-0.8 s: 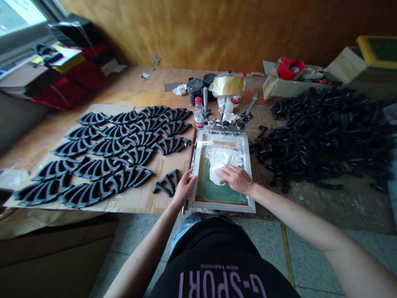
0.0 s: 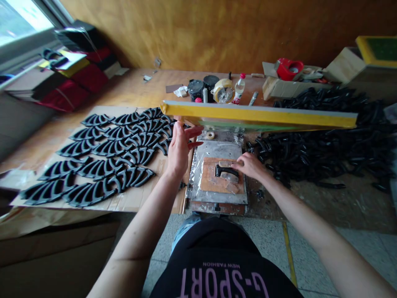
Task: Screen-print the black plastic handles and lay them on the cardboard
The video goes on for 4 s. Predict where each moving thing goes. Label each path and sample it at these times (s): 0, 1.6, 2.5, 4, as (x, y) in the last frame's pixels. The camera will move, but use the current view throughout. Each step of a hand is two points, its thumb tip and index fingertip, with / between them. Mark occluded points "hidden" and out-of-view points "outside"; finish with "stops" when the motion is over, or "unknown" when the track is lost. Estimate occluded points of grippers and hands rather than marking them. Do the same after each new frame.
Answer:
screen printing frame: (257, 120) (255, 123) (226, 172) (252, 137)
black plastic handle: (226, 171) (172, 183) (162, 183) hidden
black plastic handle: hidden (263, 163) hidden (224, 170)
left hand: (179, 124)/(189, 121) (173, 173)/(175, 180) (191, 168)/(193, 165) (182, 128)/(191, 126)
right hand: (236, 163)/(241, 162) (263, 168)/(260, 163) (253, 150)/(251, 147) unknown

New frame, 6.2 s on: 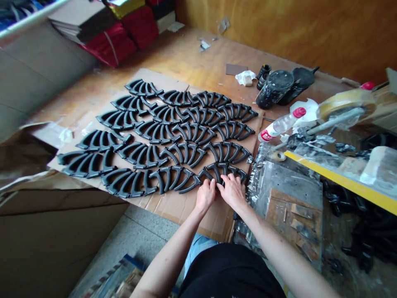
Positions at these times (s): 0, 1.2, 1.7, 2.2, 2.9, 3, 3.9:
screen printing frame: (347, 178) (347, 178) (347, 178) (347, 178) (347, 178) (347, 178) (323, 233)
black plastic handle: (211, 174) (230, 187) stops
black plastic handle: (204, 176) hidden hidden (219, 186) stops
black plastic handle: (217, 171) (231, 181) stops
black plastic handle: (226, 170) (234, 179) stops
black plastic handle: (236, 172) (246, 185) stops
black plastic handle: hidden hidden hidden outside (349, 252) (343, 251) hidden
right hand: (219, 184)/(221, 178) outside (355, 236)/(361, 231) (366, 232)/(362, 218) (313, 230)/(303, 227) (310, 231)/(298, 224) (372, 232)/(358, 221)

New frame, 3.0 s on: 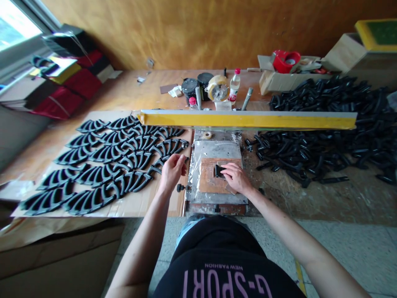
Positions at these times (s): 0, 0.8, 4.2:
screen printing frame: (245, 121) (225, 169) (223, 171)
black plastic handle: (222, 171) hidden (165, 192)
left hand: (185, 156)/(185, 161) (184, 165)/(188, 164) (185, 175)/(189, 169)
right hand: (225, 174)/(219, 174) (254, 155)/(250, 153) (251, 164)/(246, 162)

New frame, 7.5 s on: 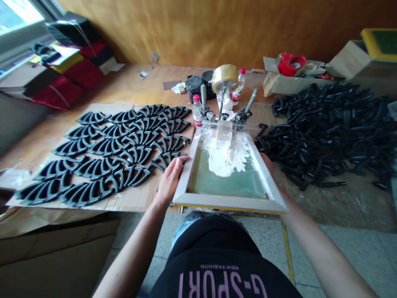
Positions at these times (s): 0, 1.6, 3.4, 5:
screen printing frame: (227, 167) (250, 127) (229, 166) (251, 135)
left hand: (182, 161)/(189, 158) (168, 127)/(185, 123) (182, 160)/(190, 160) (174, 127)/(185, 124)
right hand: (252, 156)/(246, 150) (240, 156)/(245, 155) (253, 154)/(249, 154) (242, 154)/(245, 156)

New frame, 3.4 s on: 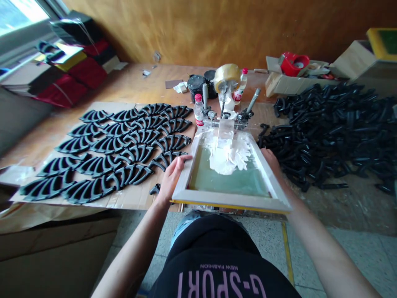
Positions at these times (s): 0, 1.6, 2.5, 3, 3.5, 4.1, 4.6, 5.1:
screen printing frame: (230, 166) (253, 135) (228, 123) (228, 123) (229, 168) (221, 167) (221, 167) (250, 141)
ink-covered squeegee: (226, 131) (226, 131) (226, 131) (226, 131) (226, 131) (222, 175) (223, 164) (229, 113)
black plastic handle: hidden (226, 170) (154, 192) (154, 191) (154, 191) (154, 191) (154, 191) hidden
left hand: (183, 159)/(191, 159) (176, 126)/(187, 123) (160, 193)/(161, 202) (176, 142)/(181, 142) (185, 157)/(192, 156) (196, 175)/(194, 171) (196, 174)/(194, 170) (174, 125)/(189, 126)
right hand: (254, 154)/(250, 154) (243, 154)/(246, 156) (277, 165)/(271, 165) (231, 169)/(236, 171) (256, 159)/(257, 158) (229, 176)/(224, 179) (220, 168)/(217, 164) (245, 151)/(248, 156)

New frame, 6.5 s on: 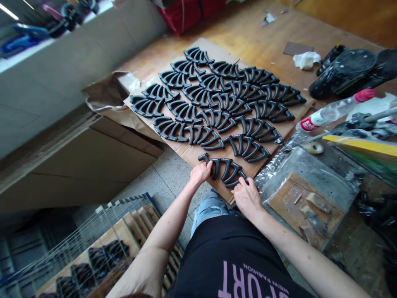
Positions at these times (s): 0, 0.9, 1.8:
black plastic handle: (236, 181) (232, 170) (232, 170)
black plastic handle: (233, 174) (228, 164) (228, 164)
black plastic handle: (226, 169) (221, 160) (221, 160)
left hand: (212, 161)/(208, 170) (207, 162)/(203, 172) (201, 166)/(201, 176)
right hand: (235, 190)/(236, 193) (245, 169)/(244, 168) (249, 160)/(249, 160)

